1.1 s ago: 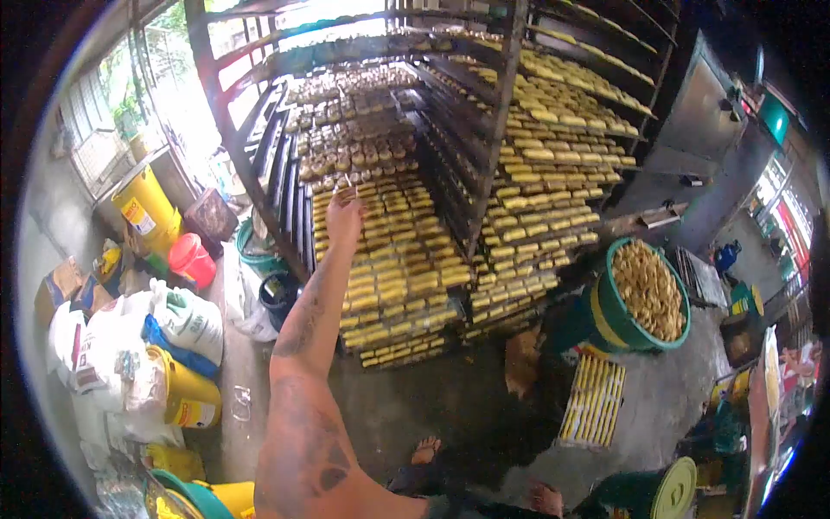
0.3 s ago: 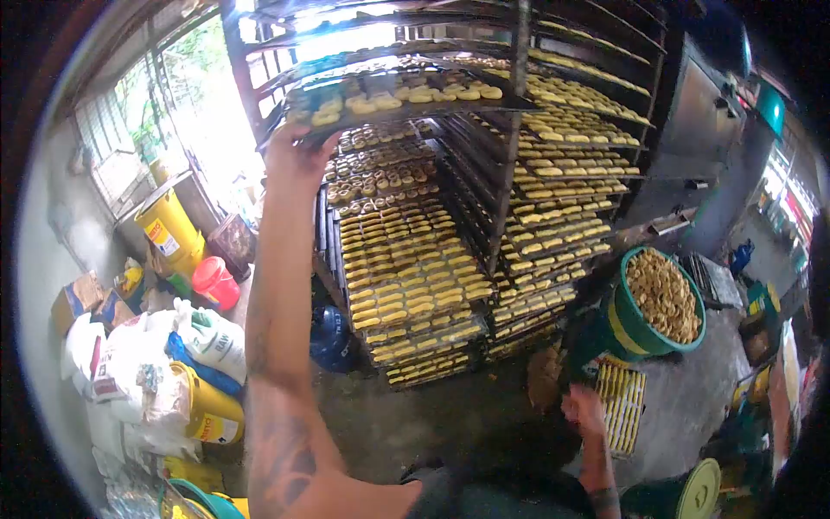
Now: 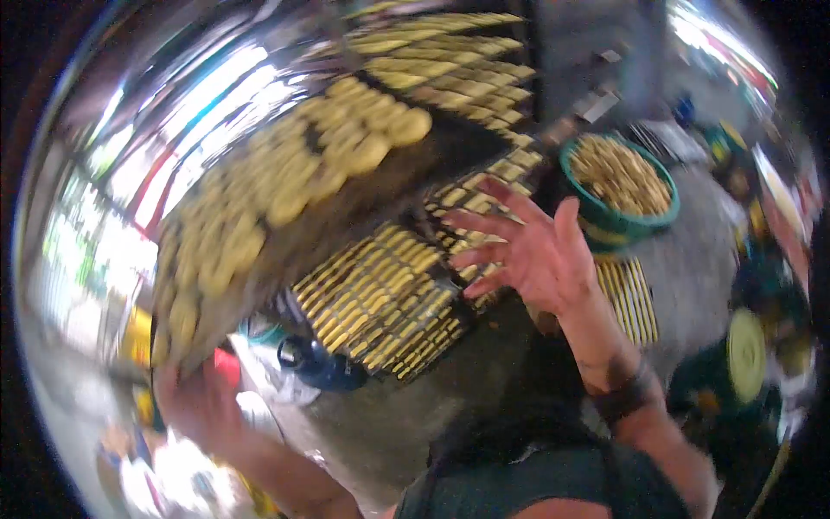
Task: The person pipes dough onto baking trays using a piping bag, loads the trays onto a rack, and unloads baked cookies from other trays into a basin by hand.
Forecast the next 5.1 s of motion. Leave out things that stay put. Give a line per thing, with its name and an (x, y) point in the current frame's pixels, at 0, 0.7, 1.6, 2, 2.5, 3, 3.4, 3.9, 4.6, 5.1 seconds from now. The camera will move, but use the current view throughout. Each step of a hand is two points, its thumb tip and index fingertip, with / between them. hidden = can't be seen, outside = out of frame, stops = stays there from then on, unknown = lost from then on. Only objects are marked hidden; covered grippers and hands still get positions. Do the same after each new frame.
metal baking tray: (311, 201) (585, 194) (579, 114) (580, 117) (589, 107) (597, 111) (589, 116) (585, 130) (567, 130) (550, 197)
batch of round baked cookies: (285, 175) (600, 155) (594, 99) (567, 105) (566, 89) (604, 68) (608, 151) hidden hidden hidden
left hand: (185, 360)/(177, 333) (465, 228)/(475, 194) (590, 103)/(583, 87) (584, 90)/(579, 83) (596, 76)/(592, 69) (616, 84)/(613, 76) (597, 91)/(594, 84) (607, 95)/(606, 87) (572, 94)/(549, 84) (543, 181)/(500, 168)
right hand: (571, 200)/(489, 195) (705, 236)/(682, 206) (589, 116)/(589, 102) (604, 154)/(603, 142) (612, 172)/(609, 164) (612, 57)/(610, 48) (591, 128)/(593, 123) (605, 90)/(603, 80) (626, 201)/(628, 197) (605, 284)/(603, 277)

